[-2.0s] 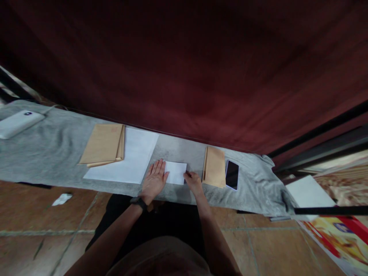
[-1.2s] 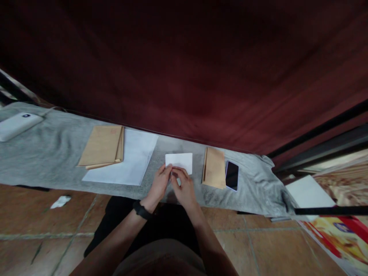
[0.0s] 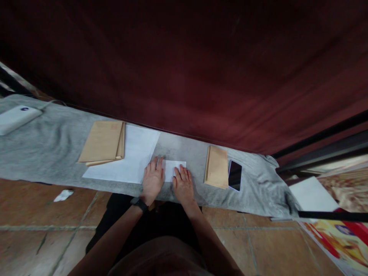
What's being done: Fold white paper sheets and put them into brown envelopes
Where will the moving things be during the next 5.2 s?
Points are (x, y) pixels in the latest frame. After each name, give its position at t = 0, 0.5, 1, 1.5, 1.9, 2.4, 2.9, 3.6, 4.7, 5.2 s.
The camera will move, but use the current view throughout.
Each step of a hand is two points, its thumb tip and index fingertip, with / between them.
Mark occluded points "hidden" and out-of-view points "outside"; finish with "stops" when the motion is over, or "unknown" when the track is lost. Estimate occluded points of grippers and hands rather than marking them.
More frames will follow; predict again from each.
left hand: (163, 169)/(162, 159) (170, 175)/(169, 163) (170, 176)/(169, 164) unknown
right hand: (174, 178)/(175, 169) (175, 178)/(177, 168) (174, 175)/(176, 165) (179, 176)/(183, 165) (183, 177)/(185, 166) (185, 177)/(187, 167) (185, 177)/(186, 167) (185, 177)/(187, 167) (185, 178)/(187, 168) (189, 175)/(188, 167)

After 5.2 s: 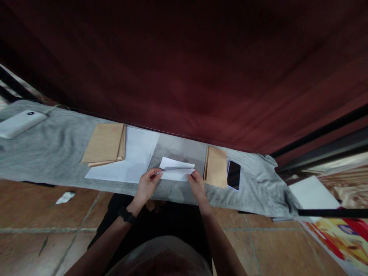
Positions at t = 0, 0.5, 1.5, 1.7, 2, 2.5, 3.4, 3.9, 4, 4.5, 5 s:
folded white paper: (177, 169) (176, 171) (177, 172) (175, 177) (177, 173) (180, 172) (178, 176) (180, 170) (180, 172) (177, 178) (177, 177)
brown envelope: (105, 143) (105, 143) (105, 143) (105, 143) (105, 143) (105, 143) (105, 143) (105, 143) (105, 143) (115, 148) (127, 153)
left hand: (163, 174)/(162, 173) (164, 173)/(162, 172) (168, 172)/(166, 171) (166, 167)/(165, 172) (167, 164)/(166, 168) (163, 171)/(164, 171) (178, 181)/(179, 170) (137, 167)/(138, 157) (124, 162)/(118, 154) unknown
right hand: (188, 175)/(187, 167) (187, 178)/(185, 176) (189, 175)/(189, 172) (187, 177)/(188, 174) (185, 181)/(183, 178) (193, 175)/(191, 170) (186, 190)/(180, 179) (193, 179)/(189, 176) (195, 176)/(191, 174) (190, 176)/(189, 172) (187, 176)/(189, 168)

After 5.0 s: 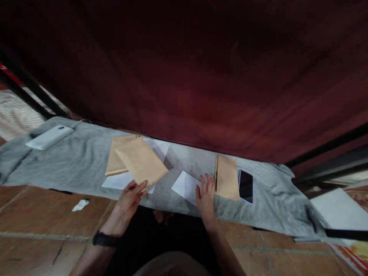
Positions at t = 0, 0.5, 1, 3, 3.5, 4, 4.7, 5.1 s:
brown envelope: (141, 163) (170, 178) (175, 185) (183, 209) (184, 210) (177, 199) (151, 197) (152, 196)
left hand: (147, 184)/(138, 185) (176, 196)/(172, 192) (184, 212)/(182, 196) (174, 214)/(191, 196) (177, 215)/(194, 199) (173, 206)/(186, 189) (154, 203)/(152, 184) (155, 202)/(153, 183)
right hand: (198, 186)/(199, 177) (184, 190)/(180, 184) (195, 189)/(189, 185) unknown

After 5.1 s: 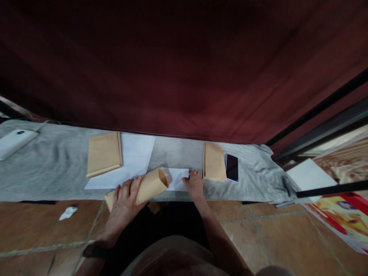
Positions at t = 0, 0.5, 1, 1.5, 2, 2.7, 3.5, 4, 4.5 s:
folded white paper: (175, 179) (187, 166) (180, 182) (178, 178) hidden hidden hidden hidden hidden
brown envelope: (140, 190) (140, 190) (141, 191) (152, 189) (155, 187) (166, 170) (170, 163) (175, 163) (172, 165)
left hand: (144, 196)/(140, 178) (145, 196)/(140, 177) (145, 199)/(143, 178) (155, 196)/(155, 175) (159, 194)/(160, 174) (158, 183)/(159, 165) (175, 181)/(171, 179) (176, 179)/(173, 175) (165, 178)/(162, 175)
right hand: (186, 179)/(188, 176) (199, 170)/(198, 169) (191, 178)/(191, 182) (178, 180)/(177, 184) (180, 181)/(176, 186) (186, 175)/(184, 176) (186, 176)/(185, 178) (188, 177)/(188, 180) (188, 183)/(184, 180)

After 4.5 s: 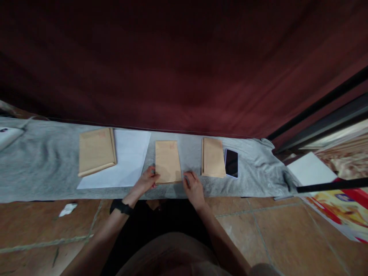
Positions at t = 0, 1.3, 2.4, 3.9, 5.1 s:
left hand: (161, 176)/(159, 173) (176, 168)/(179, 158) (164, 182)/(170, 178) (176, 168)/(180, 160) (162, 190)/(162, 179)
right hand: (185, 180)/(181, 177) (182, 184)/(177, 179) (169, 193)/(165, 184) (179, 187)/(175, 179) (178, 188)/(175, 179)

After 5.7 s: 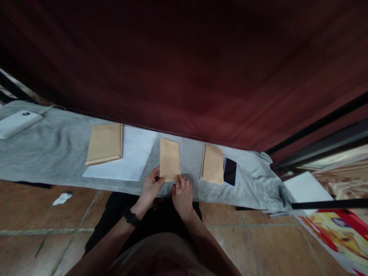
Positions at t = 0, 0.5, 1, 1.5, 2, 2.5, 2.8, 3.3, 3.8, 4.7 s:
brown envelope: (170, 159) (178, 157) (171, 160) stops
left hand: (164, 177)/(162, 167) (171, 176)/(169, 169) (160, 177)/(162, 167) (167, 162)/(169, 156) (176, 153)/(177, 146) (178, 162)/(181, 155) (178, 170)/(183, 162) (178, 174)/(182, 167) (178, 155)/(178, 147) (174, 188)/(178, 176)
right hand: (176, 186)/(175, 176) (176, 176)/(172, 180) (174, 183)/(170, 183) (177, 189)/(172, 181) stops

